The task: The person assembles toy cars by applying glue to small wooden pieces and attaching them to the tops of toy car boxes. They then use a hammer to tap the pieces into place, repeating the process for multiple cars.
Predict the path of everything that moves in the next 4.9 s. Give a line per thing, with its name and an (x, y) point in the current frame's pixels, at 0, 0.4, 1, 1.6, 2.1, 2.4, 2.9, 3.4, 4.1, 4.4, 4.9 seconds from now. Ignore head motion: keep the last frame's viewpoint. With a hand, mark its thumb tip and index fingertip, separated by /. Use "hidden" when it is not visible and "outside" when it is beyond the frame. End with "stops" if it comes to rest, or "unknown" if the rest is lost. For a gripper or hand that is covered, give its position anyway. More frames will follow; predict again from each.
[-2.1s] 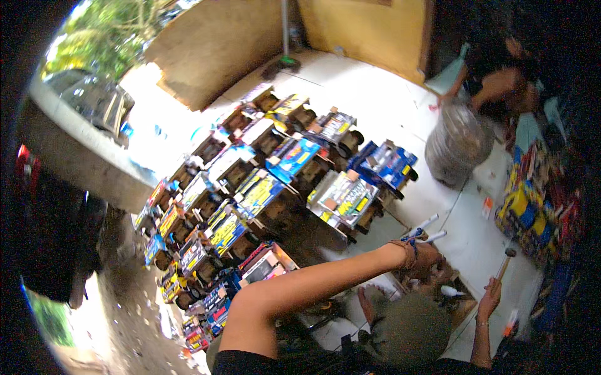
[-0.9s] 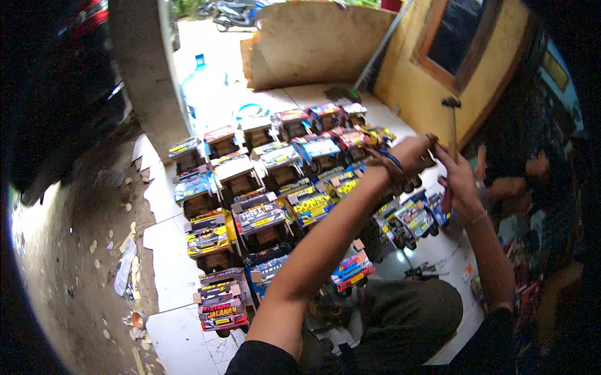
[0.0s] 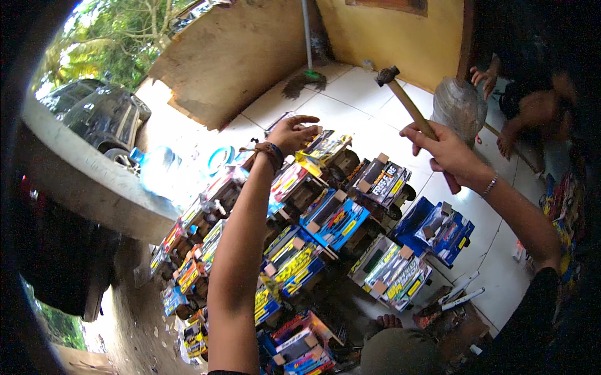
wooden-handled hammer: (420, 122) (416, 129) (390, 130) (382, 128) (349, 125) (347, 124) (348, 119) (342, 113) (362, 121) (359, 123) (356, 130)
left hand: (318, 128)/(318, 127) (325, 126)/(327, 126) (327, 128)/(326, 127) (328, 135)/(331, 130) (325, 135)/(328, 131) (326, 134)/(328, 127) (323, 135)/(324, 129) (324, 122)/(324, 115) (324, 123)/(328, 123) stops
right hand: (407, 134)/(404, 137) (420, 148)/(416, 154) (390, 146)/(390, 151) (376, 142)/(377, 145) (349, 142)/(352, 135) (344, 140)/(344, 136) (341, 132)/(343, 135) (332, 125)/(336, 128) (364, 133)/(366, 134) (366, 136)/(369, 134) (372, 137)/(362, 121)

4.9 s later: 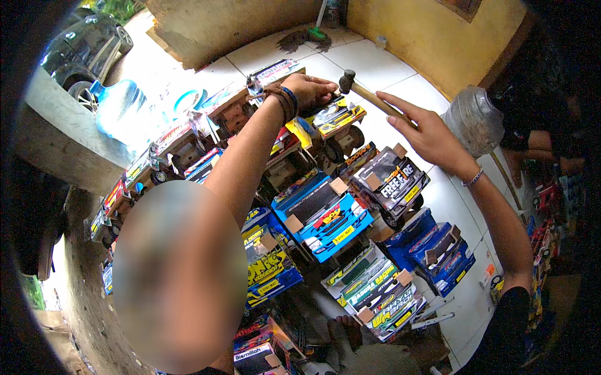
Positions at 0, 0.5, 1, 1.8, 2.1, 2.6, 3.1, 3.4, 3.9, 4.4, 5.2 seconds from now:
wooden-handled hammer: (385, 107) (378, 108) (375, 98) (378, 96) (402, 83) (554, 255) outside outside outside outside (514, 362)
left hand: (335, 84)/(336, 86) (332, 85)/(334, 85) (333, 86)/(334, 85) (334, 85)/(335, 86) (337, 86)/(336, 89) (298, 56)/(298, 58) outside/(320, 359) outside outside outside outside
right hand: (393, 121)/(384, 97) (388, 123)/(375, 96) (389, 115)/(375, 89) (392, 117)/(377, 89) (413, 104)/(408, 73) (579, 219)/(576, 196) (445, 374)/outside (431, 359)/(434, 359) (442, 358)/(448, 354) (435, 348)/(440, 346) outside/(493, 367)

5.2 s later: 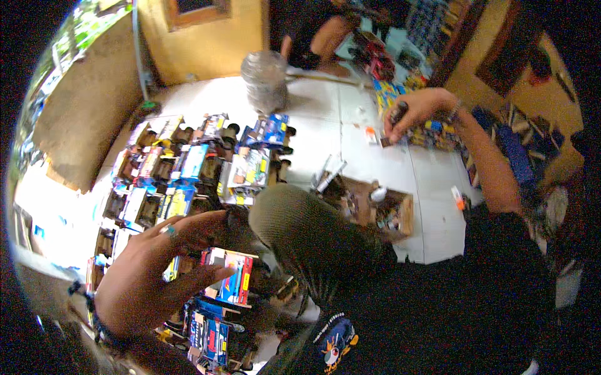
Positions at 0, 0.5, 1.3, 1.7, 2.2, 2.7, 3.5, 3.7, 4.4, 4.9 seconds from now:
wooden-handled hammer: (398, 114) (440, 212) (441, 167) (250, 96) (298, 229) (326, 266) (296, 168) (267, 141) (358, 155) (372, 158)
metal staple gun with yellow trim: (289, 289) (289, 289) (289, 289) (289, 289) (289, 289) (295, 285) (279, 315) (243, 182) (362, 133) (337, 152)
small wooden piece: (385, 142) (399, 154) (414, 168) (223, 144) hidden hidden hidden (21, 228) (113, 164) (150, 149)
left hand: (222, 276)/(214, 218) (190, 286)/(184, 224) (197, 276)/(190, 223) (196, 169)/(193, 131) (79, 202)/(73, 168) unknown
right hand: (398, 142)/(396, 138) (398, 210)/(401, 206) (416, 172)/(416, 168) (244, 131)/(233, 125) (286, 278)/(275, 262) (305, 291)/(301, 287) (341, 287)/(313, 275) (342, 187)/(296, 163) (366, 143)/(374, 139) (349, 172)/(352, 162)

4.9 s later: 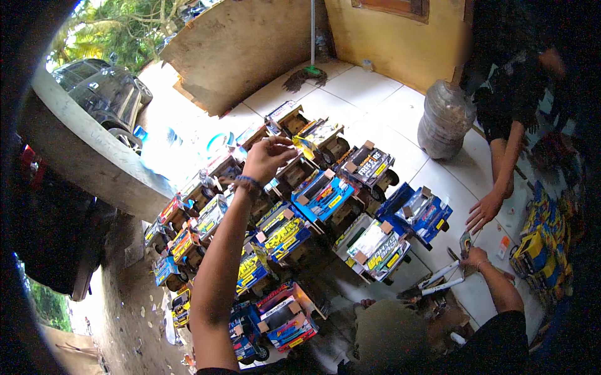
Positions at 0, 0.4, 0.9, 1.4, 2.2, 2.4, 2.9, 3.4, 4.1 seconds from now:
wooden-handled hammer: (488, 267) (503, 253) (464, 238) (457, 214) (348, 122) (343, 123) (338, 124) (337, 111) (340, 119)
metal staple gun with yellow trim: (466, 246) (482, 202) stops
small wooden piece: (289, 146) (303, 126) hidden hidden (308, 128) stops
left hand: (294, 152)/(292, 147) (304, 127)/(299, 125) (308, 130)/(304, 130) stops
right hand: (462, 266)/(471, 256) (497, 260)/(497, 249) (485, 166)/(461, 156) (437, 225)/(438, 198) (355, 132)/(352, 120) (351, 132)/(344, 117) (347, 132)/(335, 115) (347, 123)/(337, 105) (348, 132)/(336, 117)

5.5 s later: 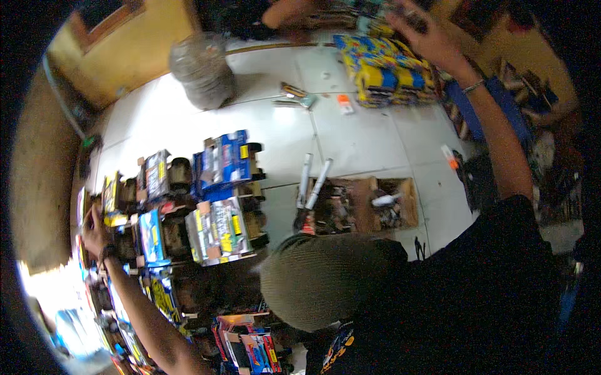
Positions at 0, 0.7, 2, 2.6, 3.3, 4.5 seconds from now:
wooden-handled hammer: (409, 19) (434, 183) hidden (403, 183) (231, 287) (223, 338)
small wooden piece: hidden hidden hidden (365, 222) (122, 321) (180, 362)
left hand: (95, 206)/(94, 208) (72, 237)/(69, 228) (109, 353)/(98, 329) (271, 360)/(243, 346) (152, 363)/(130, 359) (141, 359)/(131, 331)
right hand: (391, 24)/(387, 10) (397, 205)/(401, 200) (405, 192)/(409, 186) (395, 249)/(347, 211) (152, 293)/(136, 281) outside/(156, 360)

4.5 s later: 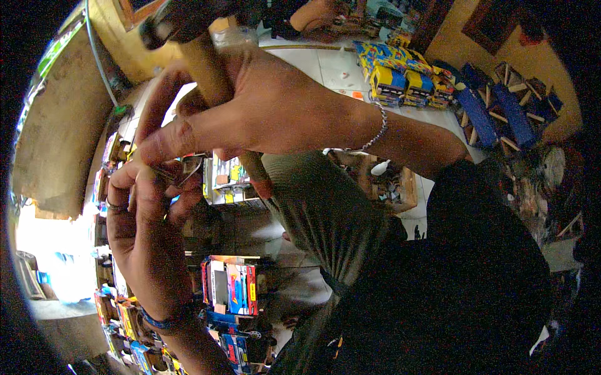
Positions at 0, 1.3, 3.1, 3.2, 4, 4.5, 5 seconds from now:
wooden-handled hammer: (224, 103) (183, 90) (101, 338) stops
small wooden piece: (169, 172) (99, 348) hidden hidden hidden hidden hidden
left hand: (137, 172)/(142, 159) (96, 345)/(96, 345) (106, 338)/(107, 338) stops
right hand: (146, 160)/(158, 146) (169, 106)/(164, 103) (106, 332)/(99, 335) stops

